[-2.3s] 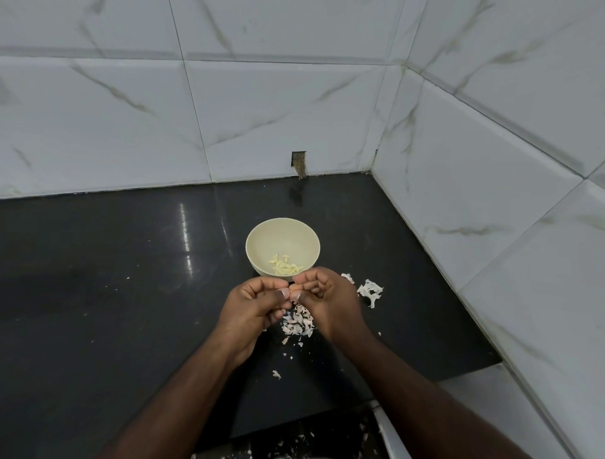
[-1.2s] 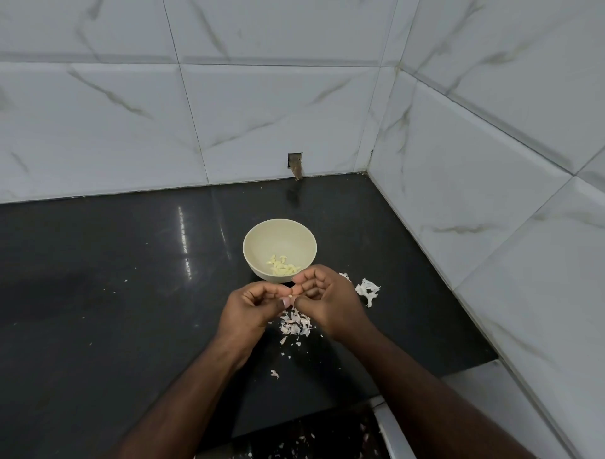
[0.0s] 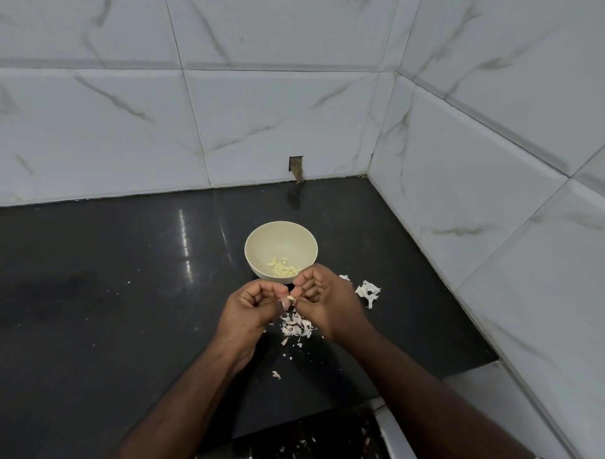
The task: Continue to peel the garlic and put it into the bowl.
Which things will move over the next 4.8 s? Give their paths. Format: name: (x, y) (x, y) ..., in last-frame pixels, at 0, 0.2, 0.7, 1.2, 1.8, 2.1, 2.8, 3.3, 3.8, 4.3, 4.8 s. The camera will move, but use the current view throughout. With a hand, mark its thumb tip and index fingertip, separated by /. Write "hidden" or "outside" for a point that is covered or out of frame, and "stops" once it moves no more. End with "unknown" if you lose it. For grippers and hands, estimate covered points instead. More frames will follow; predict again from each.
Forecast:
small garlic clove: (290, 298) (290, 298) (289, 298) (288, 299) (286, 298) (299, 276) hidden hidden hidden hidden hidden
left hand: (288, 304)/(285, 293) (290, 304)/(285, 290) (288, 304)/(282, 291) (286, 305)/(283, 289) (284, 297)/(279, 290) (280, 296)/(281, 297) (282, 334)/(284, 333) (275, 328)/(279, 329) (266, 324)/(276, 322) (276, 318)/(283, 313) (280, 323)/(278, 327)
right hand: (293, 302)/(296, 288) (292, 300)/(295, 290) (289, 301)/(293, 290) (303, 296)/(297, 290) (295, 301)/(286, 282) (303, 280)/(296, 269) (311, 296)/(303, 294) (294, 318)/(291, 323) (297, 316)/(290, 308) (308, 306)/(304, 305) (311, 312)/(302, 317)

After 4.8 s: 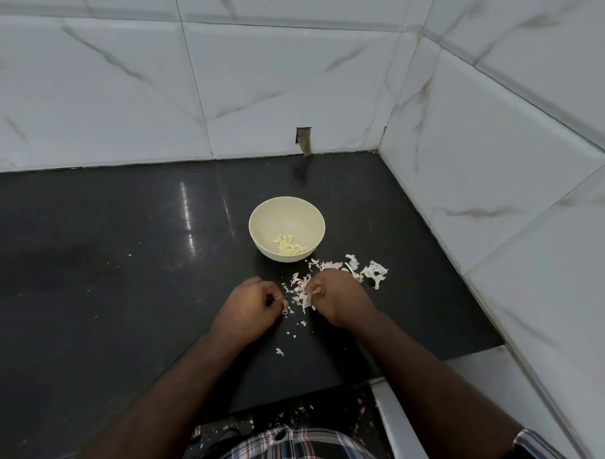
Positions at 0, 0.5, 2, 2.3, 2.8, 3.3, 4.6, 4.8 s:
small garlic clove: (308, 294) (304, 283) (303, 278) stops
left hand: (284, 301)/(282, 305) (304, 287)/(303, 282) (297, 283)/(302, 279) (297, 282)/(303, 280) (293, 283)/(300, 280) (296, 281)/(302, 280) (299, 283)/(299, 275) (297, 280)/(298, 274)
right hand: (316, 292)/(306, 296) (306, 286)/(309, 278) (302, 280)/(308, 271) (300, 281)/(308, 270) (296, 281)/(306, 274) (302, 282)/(306, 278) (307, 275)/(303, 266) (307, 276)/(304, 270)

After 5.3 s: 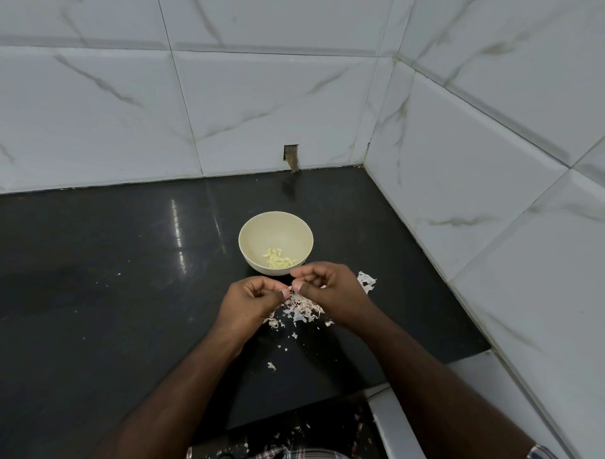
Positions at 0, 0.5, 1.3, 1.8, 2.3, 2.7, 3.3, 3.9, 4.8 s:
small garlic clove: (288, 289) (287, 294) (289, 295) (290, 294) (287, 295) (288, 291) (303, 286) (288, 268) hidden
left hand: (288, 292)/(288, 292) (283, 296)/(288, 303) (288, 295)/(290, 296) (288, 296)/(291, 286) (284, 294)/(286, 293) (282, 294)/(283, 288) (272, 297)/(275, 286) (262, 286)/(267, 284) (258, 304)/(261, 300)
right hand: (297, 286)/(293, 276) (290, 293)/(288, 283) (292, 297)/(294, 283) (292, 296)/(291, 286) (289, 297)/(288, 294) (295, 297)/(293, 298) (304, 287)/(301, 283) (291, 272)/(288, 270) (277, 322)/(279, 323)

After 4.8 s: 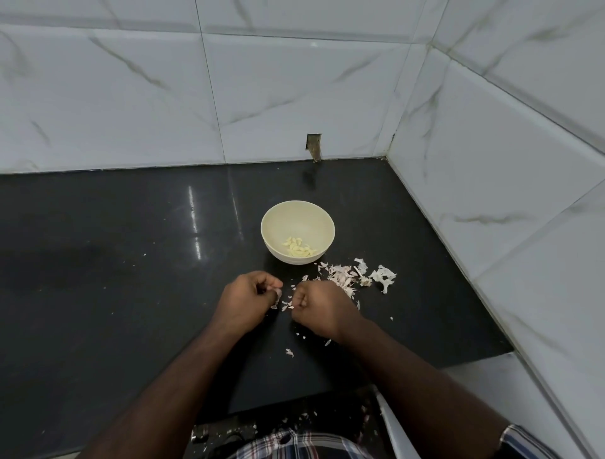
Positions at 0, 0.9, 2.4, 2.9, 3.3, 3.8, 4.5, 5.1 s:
small garlic clove: (292, 305) (303, 285) (306, 279) (308, 280) (305, 278) stops
left hand: (278, 291)/(282, 287) (302, 291)/(304, 284) (304, 278)/(304, 277) (306, 281)/(304, 280) (301, 278)/(302, 278) (300, 277)/(303, 279) (300, 277)/(302, 271) (302, 278)/(302, 272)
right hand: (297, 309)/(299, 311) (308, 288)/(306, 287) (308, 284)/(307, 268) (306, 287)/(308, 280) (304, 287)/(303, 272) (304, 284)/(305, 280) (307, 280)/(310, 269) (308, 281)/(312, 269)

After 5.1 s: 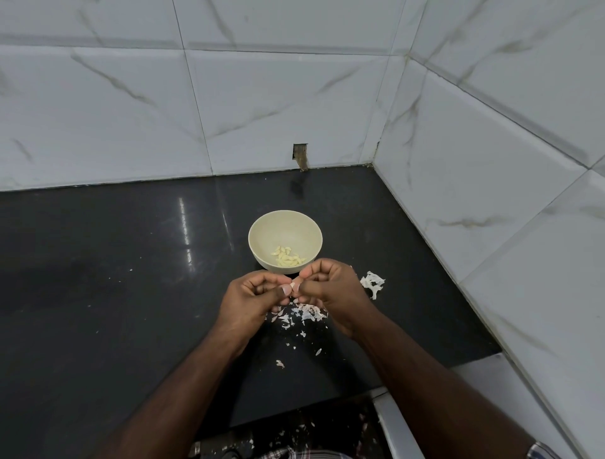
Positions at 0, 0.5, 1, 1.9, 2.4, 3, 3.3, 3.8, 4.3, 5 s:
right hand: (296, 291)/(300, 279) (300, 289)/(302, 279) (302, 294)/(306, 285) (297, 287)/(296, 284) (295, 289)/(294, 294) (294, 289)/(293, 293) (293, 290)/(291, 290) (294, 287)/(293, 295) (298, 288)/(296, 292) (290, 292)/(290, 291)

